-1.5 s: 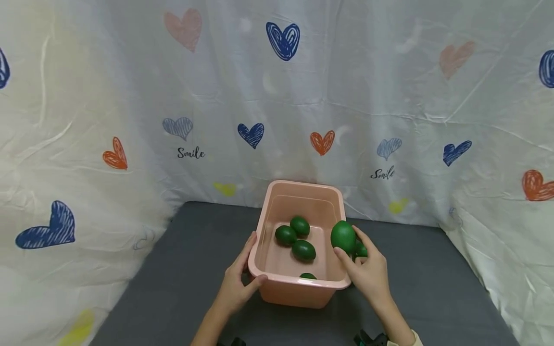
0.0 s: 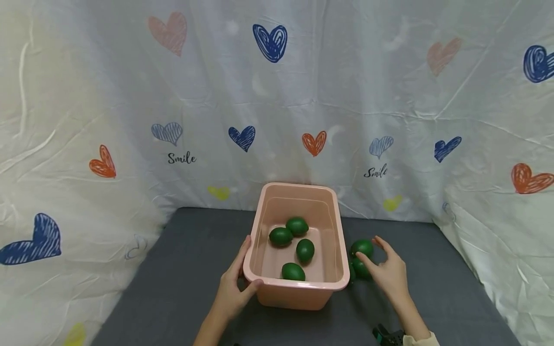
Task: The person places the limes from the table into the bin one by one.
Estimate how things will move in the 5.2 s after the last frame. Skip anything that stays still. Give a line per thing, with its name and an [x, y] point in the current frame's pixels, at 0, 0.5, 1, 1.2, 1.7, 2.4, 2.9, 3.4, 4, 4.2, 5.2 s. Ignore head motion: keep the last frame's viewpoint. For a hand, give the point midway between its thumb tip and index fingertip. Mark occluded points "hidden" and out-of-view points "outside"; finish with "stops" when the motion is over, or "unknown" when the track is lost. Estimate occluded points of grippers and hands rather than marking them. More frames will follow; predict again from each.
green lime: [363, 267] [365, 265] [365, 265] [365, 266] [364, 265] [365, 259] [367, 239] [363, 227] [339, 233] [335, 234] [314, 269]
right hand: [347, 242] [343, 257] [344, 259] [345, 261] [347, 261] [347, 255] [349, 237] [345, 227] [322, 232] [318, 233] [325, 234]

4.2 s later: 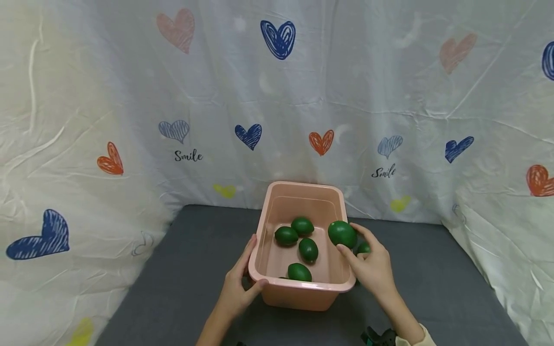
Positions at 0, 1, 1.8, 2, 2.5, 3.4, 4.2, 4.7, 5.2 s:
green lime: [342, 235] [321, 269] stops
green lime: [364, 249] [364, 249] [368, 251] [368, 252] [369, 252] [368, 250] [372, 240] [377, 230] [377, 218]
right hand: [324, 233] [331, 234] [352, 246] [350, 247] [351, 246] [349, 244] [353, 234] [358, 227] [357, 217]

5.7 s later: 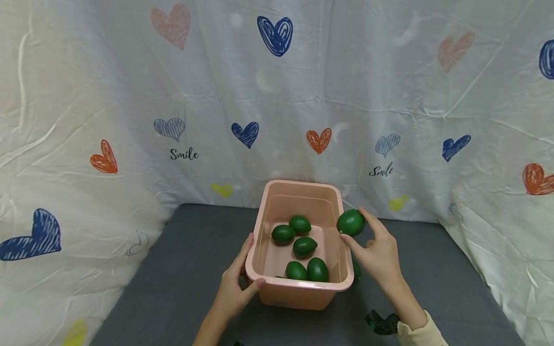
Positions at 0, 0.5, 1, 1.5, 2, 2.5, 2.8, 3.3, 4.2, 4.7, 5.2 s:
green lime: [351, 223] [334, 230] [330, 239] [277, 265] stops
green lime: [357, 270] [357, 270] [357, 270] [357, 270] [357, 270] [357, 270] [358, 269] [358, 270] [370, 237] [378, 227] [352, 231]
right hand: [332, 220] [315, 226] [320, 225] [332, 222] [346, 229] [339, 252] [334, 261] [335, 264] [351, 233] [357, 225] [334, 229]

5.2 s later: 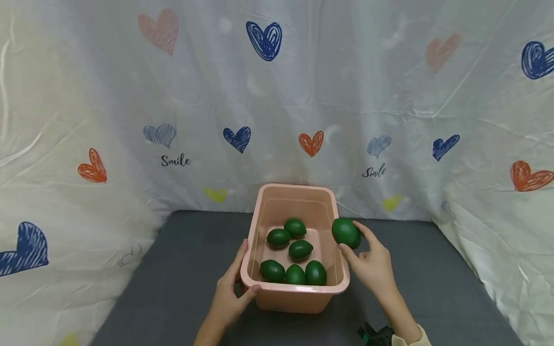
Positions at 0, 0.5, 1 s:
green lime: [346, 234] [331, 238] [304, 276]
right hand: [329, 231] [313, 235] [315, 239]

